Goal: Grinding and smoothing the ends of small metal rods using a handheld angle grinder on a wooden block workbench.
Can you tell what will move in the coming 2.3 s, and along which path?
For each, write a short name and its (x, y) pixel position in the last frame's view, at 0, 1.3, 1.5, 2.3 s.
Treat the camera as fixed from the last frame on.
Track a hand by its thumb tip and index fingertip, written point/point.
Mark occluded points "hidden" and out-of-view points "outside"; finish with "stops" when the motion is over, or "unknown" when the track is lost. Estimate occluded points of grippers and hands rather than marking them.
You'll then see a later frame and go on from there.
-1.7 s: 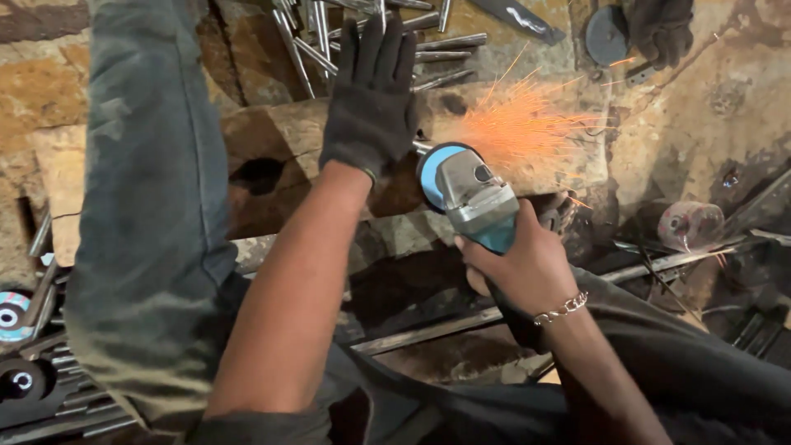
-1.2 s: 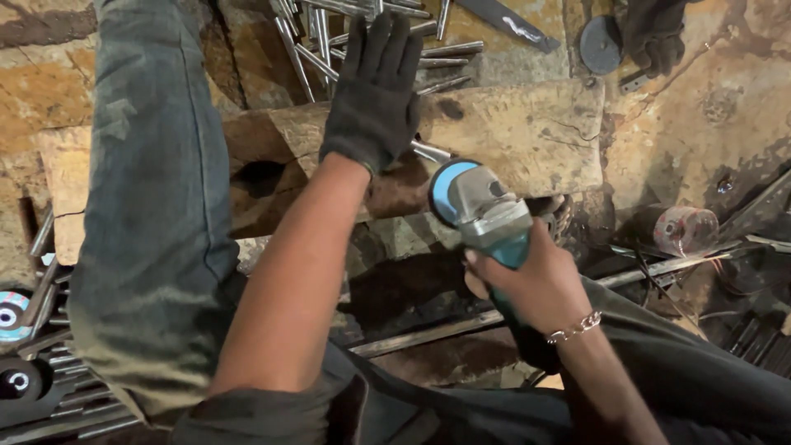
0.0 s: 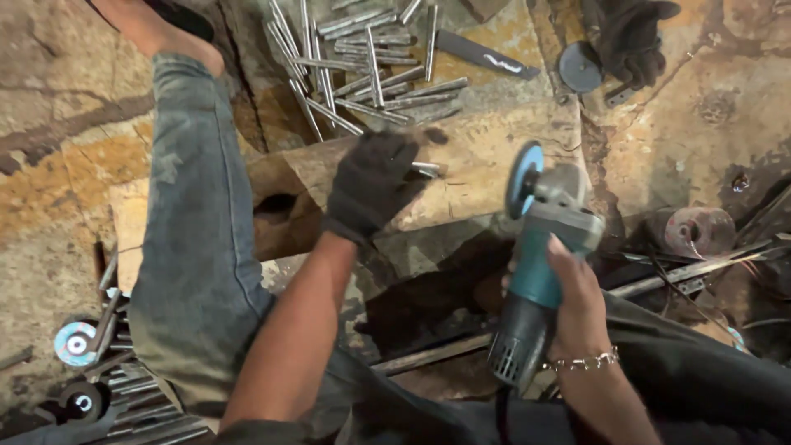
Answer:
teal angle grinder: (546, 257) (553, 319) (564, 317) (557, 313)
shiny steel rod: (418, 167) (401, 195) (401, 186) (388, 189)
left hand: (423, 184)/(415, 144) (354, 183)/(377, 135) (356, 178)/(377, 130) (355, 186)/(370, 118)
right hand: (550, 248)/(531, 236) (594, 321)/(512, 293) (592, 291)/(515, 292) (598, 308)/(514, 288)

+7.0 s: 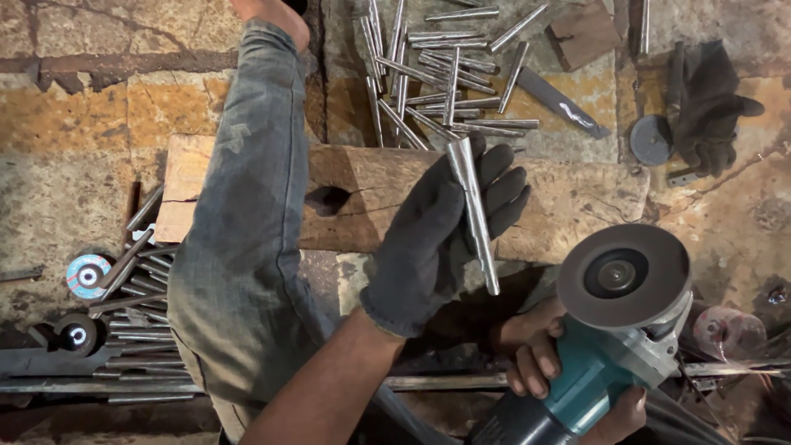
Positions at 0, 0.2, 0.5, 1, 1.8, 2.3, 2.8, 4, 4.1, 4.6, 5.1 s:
shiny steel rod: (476, 216) (480, 218) (482, 217) (487, 192) (481, 195) (451, 192) (471, 200) (491, 193) (493, 192) (500, 201) (507, 248)
left hand: (448, 186)/(476, 142) (458, 193)/(480, 141) (462, 194)/(480, 142) (490, 217)/(480, 155) (496, 217)/(477, 169) (479, 199)/(445, 145) (412, 174)/(423, 163) (424, 181)/(424, 144) (424, 179)/(425, 140) (423, 185)/(426, 134) (435, 214)/(436, 157)

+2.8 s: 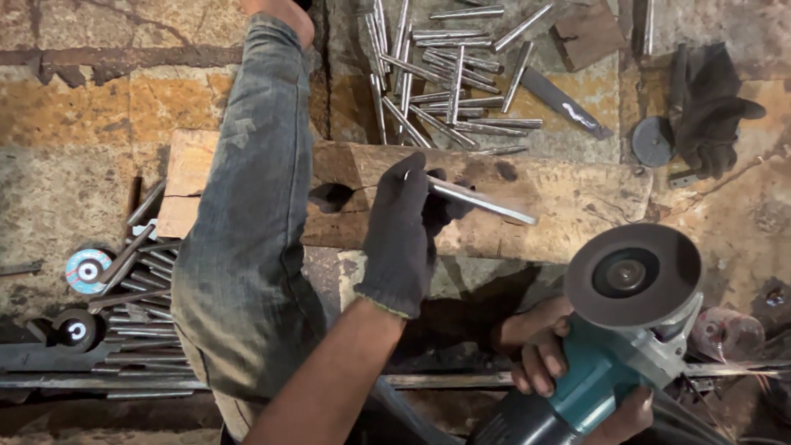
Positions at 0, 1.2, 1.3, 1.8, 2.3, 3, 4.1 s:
teal angle grinder: (606, 362) (599, 367) (601, 367) (596, 368) (604, 368) (621, 363) (633, 365)
shiny steel rod: (472, 198) (493, 190) (495, 189) (503, 197) (511, 243) (496, 221) (524, 275)
left hand: (414, 172)/(424, 161) (427, 177)/(428, 141) (428, 175)/(428, 137) (427, 181)/(430, 131) (439, 209)/(439, 154) (432, 203)/(411, 172) (458, 290)/(443, 208)
right hand: (639, 375)/(561, 325) (637, 386)/(558, 330) (639, 388)/(559, 329) (636, 391)/(556, 329) (648, 396)/(564, 332) (672, 392)/(577, 330) (665, 358)/(587, 332)

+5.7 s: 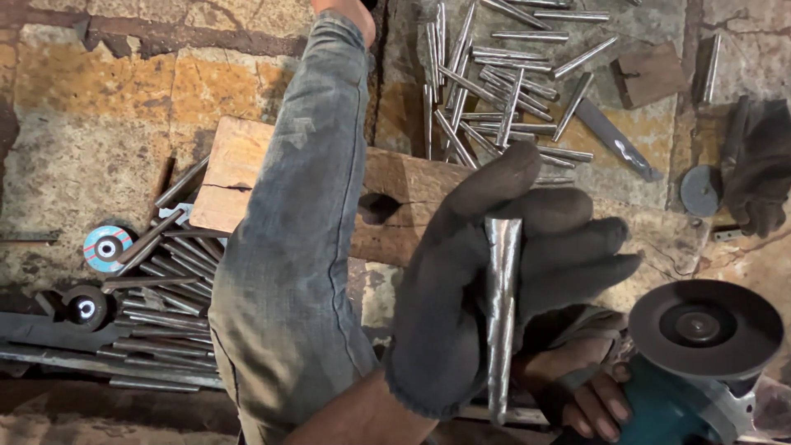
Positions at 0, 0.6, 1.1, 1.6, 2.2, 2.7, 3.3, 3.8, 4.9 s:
teal angle grinder: hidden hidden (682, 384) (673, 401) (685, 436) (682, 343) hidden hidden (698, 358)
shiny steel rod: (501, 316) (494, 283) (495, 259) (485, 218) (605, 107) stops
left hand: (469, 224)/(526, 168) (451, 192)/(490, 154) (445, 174)/(481, 131) (482, 174)/(469, 153) (475, 122)/(471, 108) (101, 135)/(116, 134) (156, 308)/(129, 304) (162, 288)/(164, 276) (154, 241)/(168, 240)

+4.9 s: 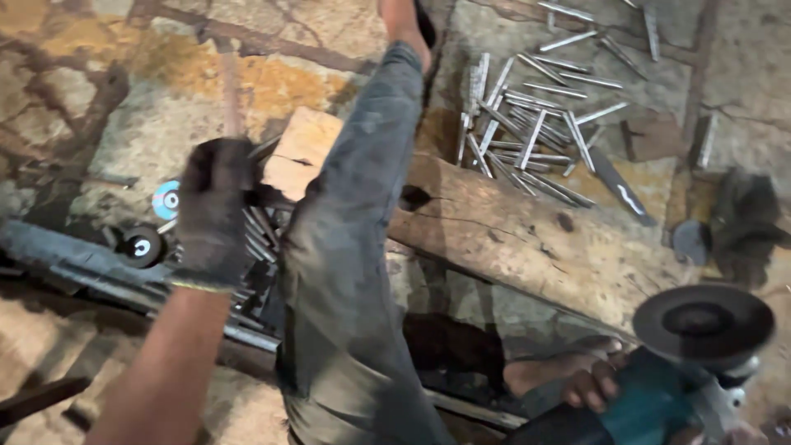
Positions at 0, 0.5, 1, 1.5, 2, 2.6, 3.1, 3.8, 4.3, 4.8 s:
teal angle grinder: (667, 396) (651, 405) (643, 397) (643, 398) (645, 399) (647, 368) (598, 316) (571, 328) (584, 328) (577, 322)
dull brownish steel rod: (231, 111) (514, 225) (510, 233) (518, 228) (530, 238) (527, 244) (531, 239) (537, 234) (529, 240) (539, 236)
left hand: (241, 148)/(246, 155) (503, 211)/(503, 234) (494, 241)/(490, 245) (503, 235)/(510, 220) (504, 229)/(521, 220) (521, 216)/(528, 181) (524, 215)/(534, 173) (537, 196)/(555, 158) (524, 214)/(545, 174) (545, 198)/(575, 157)
right hand: (620, 373)/(583, 357) (694, 443)/(615, 374) (682, 423)/(609, 364) (683, 420)/(608, 362) (689, 421)/(617, 364) (652, 366)/(627, 349) (570, 311)/(612, 314) (549, 334)/(582, 332) (563, 326)/(582, 326) (557, 327)/(587, 321)

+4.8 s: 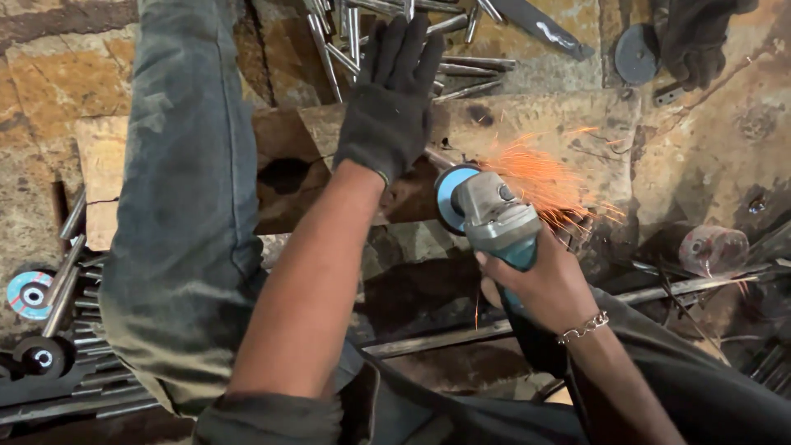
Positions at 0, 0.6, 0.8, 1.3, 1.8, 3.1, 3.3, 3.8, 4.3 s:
teal angle grinder: (504, 239) (509, 235) (501, 227) (496, 235) (514, 244) (527, 247) (534, 238) (503, 231) (497, 233)
dull brownish steel rod: (434, 156) (412, 177) (410, 180) (428, 159) (424, 166) (436, 168) (421, 172) (408, 180) (421, 161)
left hand: (423, 103)/(434, 32) (398, 152)/(393, 94) (399, 158)/(394, 98) (431, 107)/(440, 38) (416, 125)/(421, 63) (431, 110)/(422, 46) (405, 137)/(395, 77) (397, 169)/(381, 112) (415, 120)/(402, 63)
right hand: (483, 260)/(516, 228) (482, 250)/(510, 227) (473, 245)/(502, 215) (475, 254)/(505, 226) (491, 260)/(519, 240) (503, 266)/(539, 247) (507, 249)/(529, 230) (475, 244)/(500, 224) (473, 249)/(508, 226)

